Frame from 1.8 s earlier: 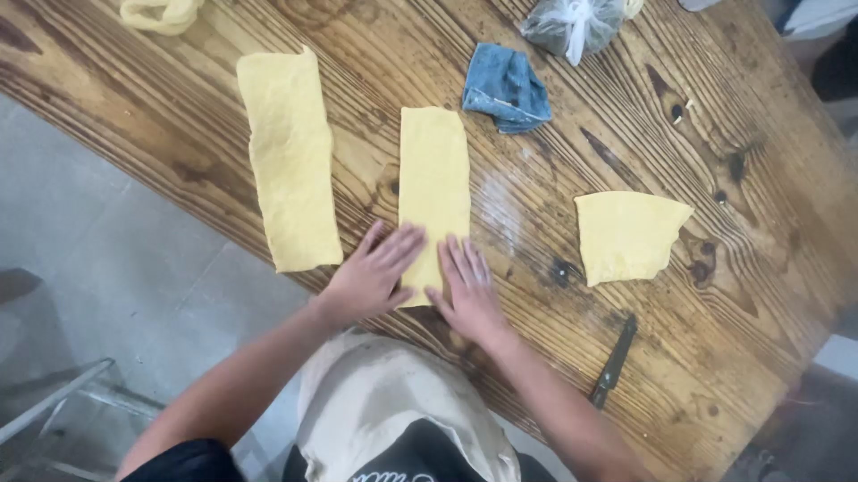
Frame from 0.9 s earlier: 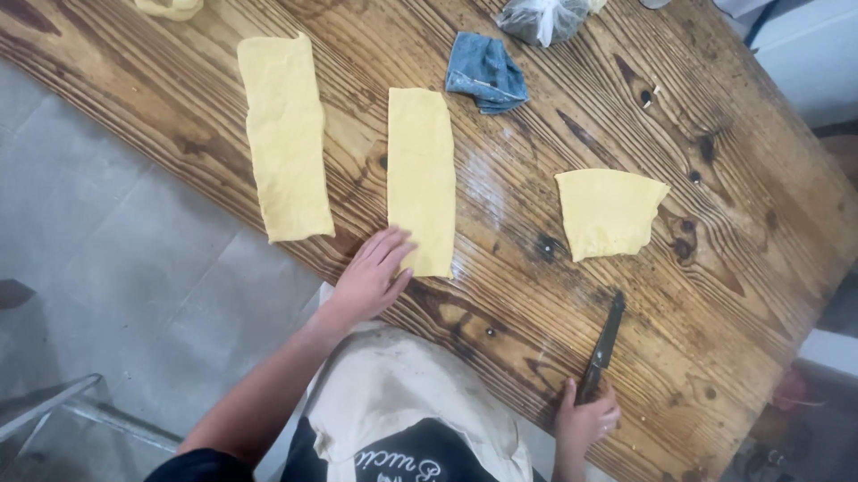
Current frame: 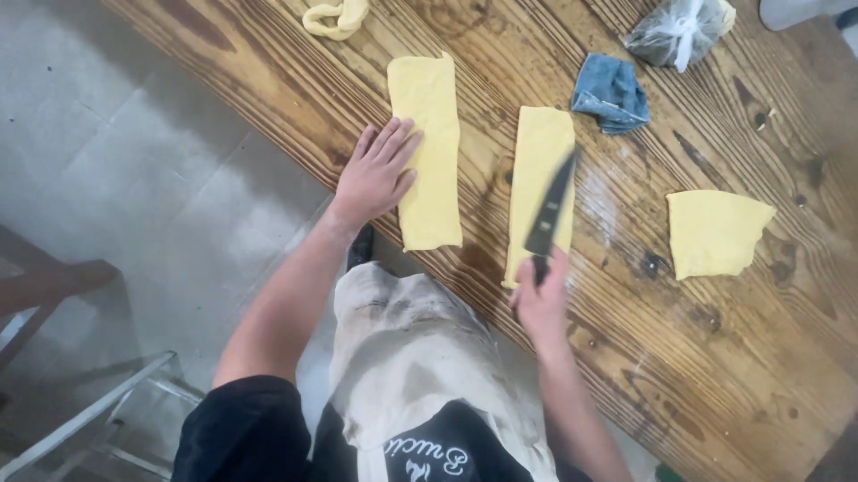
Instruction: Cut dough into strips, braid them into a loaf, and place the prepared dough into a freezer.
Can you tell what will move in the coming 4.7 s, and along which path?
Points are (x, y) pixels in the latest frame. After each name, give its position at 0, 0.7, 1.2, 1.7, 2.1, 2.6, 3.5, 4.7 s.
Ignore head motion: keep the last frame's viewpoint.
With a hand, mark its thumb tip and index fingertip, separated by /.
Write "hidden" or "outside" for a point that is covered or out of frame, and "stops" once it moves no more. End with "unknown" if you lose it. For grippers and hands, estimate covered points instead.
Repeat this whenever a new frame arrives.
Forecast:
black kitchen knife: (544, 228) (384, 109) (386, 127) (388, 172) (396, 183) (415, 119) (423, 160) (636, 232)
left hand: (415, 175)/(420, 135) (397, 115)/(395, 75) (399, 131)/(401, 90) (402, 181)/(405, 139) (404, 184)/(406, 144) (412, 141)/(405, 103) (426, 155)/(422, 116) (408, 240)/(390, 202)
right hand: (528, 262)/(544, 242) (396, 177)/(405, 132) (402, 203)/(411, 159) (405, 247)/(411, 197) (407, 254)/(417, 211) (425, 188)/(441, 146) (437, 235)/(447, 190) (588, 244)/(634, 233)

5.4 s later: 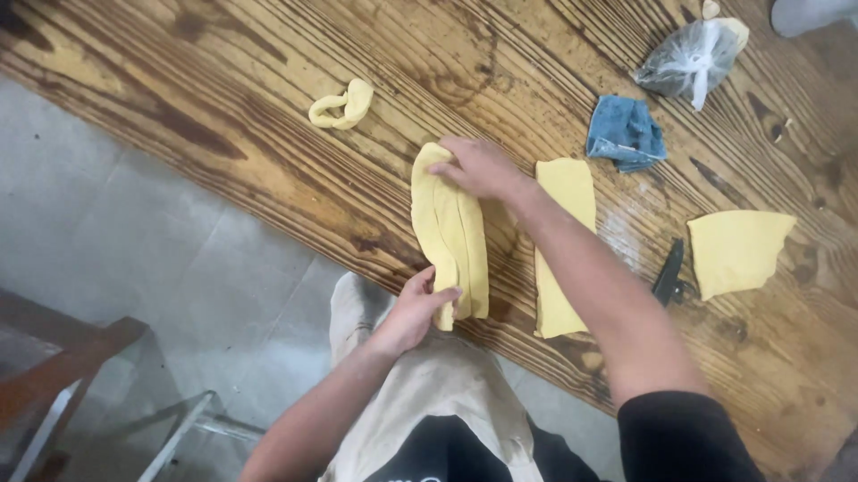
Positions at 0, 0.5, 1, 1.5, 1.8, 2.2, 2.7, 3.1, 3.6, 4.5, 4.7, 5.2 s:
long yellow dough piece: (449, 230) (455, 143) (452, 134) (448, 136) (448, 131) (401, 130) (392, 130) (401, 128) (403, 134) (421, 146) (415, 144) (425, 151)
left hand: (465, 287)/(456, 268) (390, 220)/(389, 205) (245, 160)/(230, 133) (460, 269)/(475, 231) (420, 198)/(437, 191) (371, 202)/(363, 188) (303, 198)/(293, 208) (268, 146)/(240, 126) (411, 244)/(421, 204) (410, 88)/(438, 77) (393, 81)/(405, 84) (400, 169)/(411, 145)
right hand: (428, 175)/(440, 164) (482, 141)/(517, 107) (479, 244)/(493, 237) (564, 240)/(572, 230) (507, 215)/(510, 205) (435, 185)/(447, 151) (428, 91)/(437, 72) (437, 196)/(472, 164) (458, 195)/(430, 183) (435, 117)/(451, 61) (437, 99)/(438, 82) (459, 260)/(468, 235)

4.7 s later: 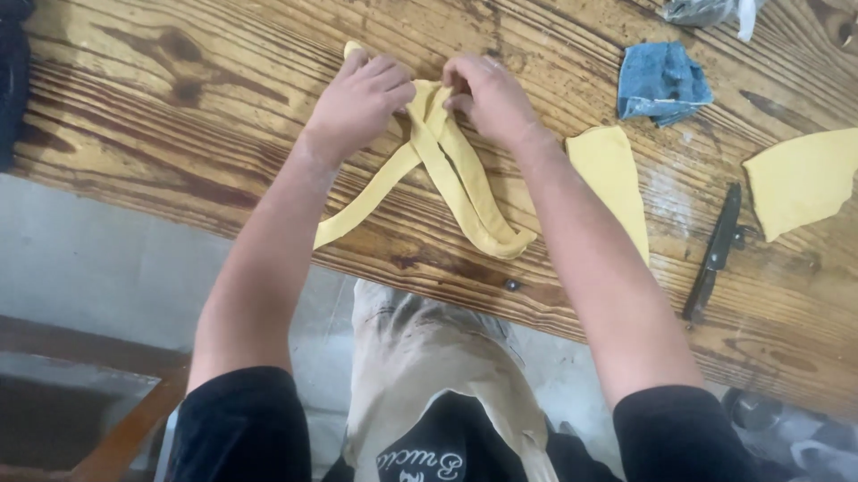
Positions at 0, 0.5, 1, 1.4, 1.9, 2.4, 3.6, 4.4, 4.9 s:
long yellow dough piece: (432, 155) (442, 156) (435, 158) (430, 155) (452, 144) (459, 154) (431, 167) (450, 182) (455, 176)
left hand: (395, 96)/(408, 95) (422, 187)/(427, 160) (472, 268)/(481, 233) (467, 256)/(478, 225) (411, 152)/(405, 109) (452, 154)/(454, 105) (408, 136)/(417, 116) (460, 273)/(456, 253) (471, 237)/(477, 200)
right hand: (445, 106)/(442, 88) (498, 257)/(503, 231) (490, 244)/(512, 225) (527, 221)/(558, 186) (551, 238)/(582, 224) (551, 227)/(572, 199) (415, 272)/(412, 251) (493, 258)/(495, 238) (536, 259)/(546, 242)

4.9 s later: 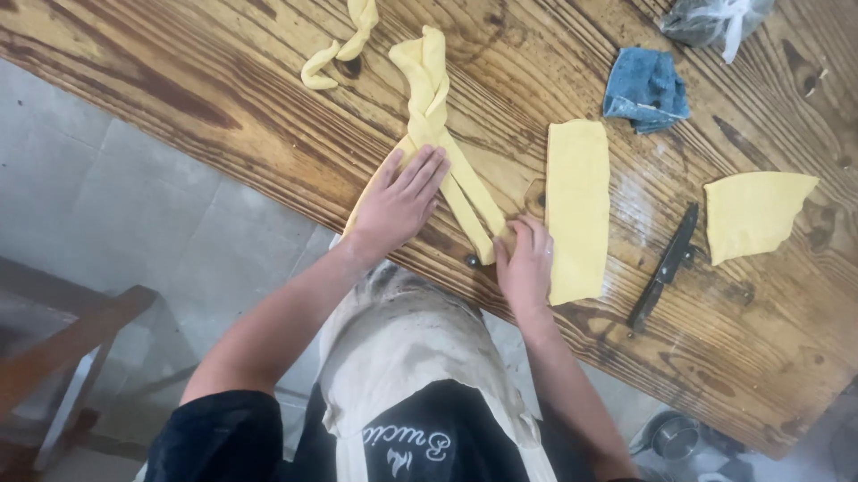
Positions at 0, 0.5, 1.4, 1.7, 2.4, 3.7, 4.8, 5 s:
long yellow dough piece: (432, 137) (428, 137) (421, 151) (427, 142) (424, 150) (431, 155) (423, 153) (421, 154)
left hand: (436, 201)/(449, 162) (393, 179)/(399, 148) (441, 301)/(453, 273) (431, 238)/(444, 201) (363, 250)/(341, 235) (428, 250)/(447, 228) (366, 270)/(364, 268) (320, 255)/(320, 261)
right hand: (496, 238)/(509, 223) (445, 229)/(449, 232) (469, 249)/(490, 232) (479, 254)/(501, 237) (429, 252)/(420, 228) (460, 251)/(474, 235) (427, 263)/(409, 243) (433, 263)/(440, 230)

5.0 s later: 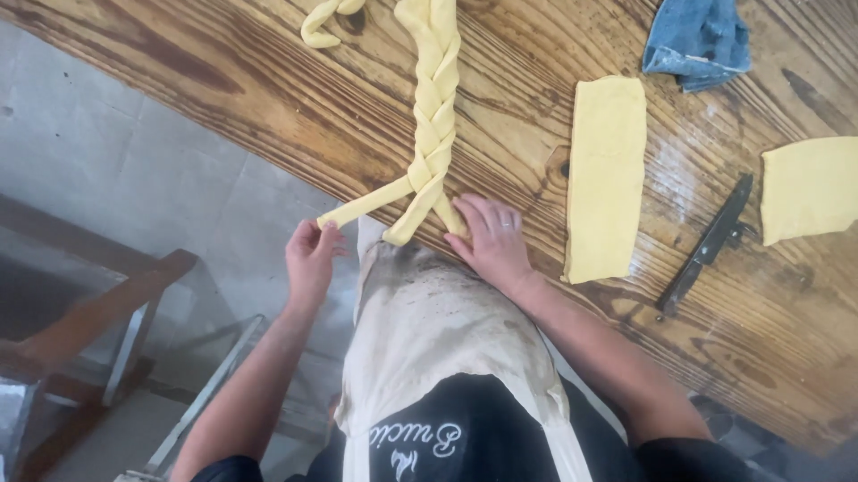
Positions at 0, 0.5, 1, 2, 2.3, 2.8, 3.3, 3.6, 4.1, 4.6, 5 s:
long yellow dough piece: (434, 118) (437, 128) (437, 125) (438, 121) (435, 134) (436, 141) (436, 144) (436, 150) (442, 127) (444, 124) (444, 136)
left hand: (331, 224)/(332, 230) (433, 248)/(440, 224) (439, 249)/(453, 225) (432, 244)/(409, 226) (405, 230)/(398, 225) (432, 258)/(432, 255) (430, 256)/(425, 241) (418, 261)/(423, 253) (417, 263)/(424, 242) (470, 71)/outside (460, 63)/(464, 34)
right hand: (445, 235)/(453, 200) (472, 237)/(478, 212) (507, 229)/(524, 217) (464, 249)/(476, 231) (446, 265)/(422, 247) (461, 248)/(462, 222) (436, 258)/(428, 253) (438, 267)/(427, 254) (440, 271)/(429, 252) (417, 249)/(457, 225) (426, 245)/(461, 213)

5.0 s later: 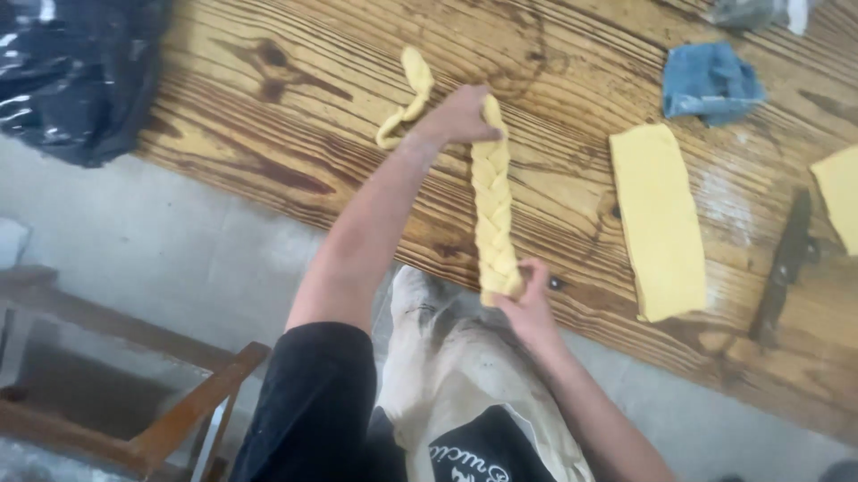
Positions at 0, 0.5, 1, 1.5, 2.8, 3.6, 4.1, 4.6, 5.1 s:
long yellow dough piece: (492, 201) (485, 215) (467, 181) (470, 184) (618, 126) (618, 126) (618, 126) hidden hidden
black kitchen knife: (782, 268) (782, 268) (782, 268) (782, 268) (782, 268) (782, 268) (782, 268) (782, 268) (798, 247)
left hand: (500, 140)/(499, 118) (431, 171)/(432, 144) (393, 190)/(375, 150) (398, 198)/(407, 150) (614, 197)/(583, 162) (631, 136)/(625, 142) (616, 174)/(625, 139) (688, 328)/(690, 283) (687, 342)/(691, 298)
right hand: (492, 298)/(520, 264) (557, 251)/(568, 232) (541, 217)/(558, 185) (525, 228)/(542, 186) (657, 168)/(676, 140) (651, 151)/(668, 138) (686, 145)/(688, 129) (758, 324)/(807, 288) (773, 287)/(776, 285)

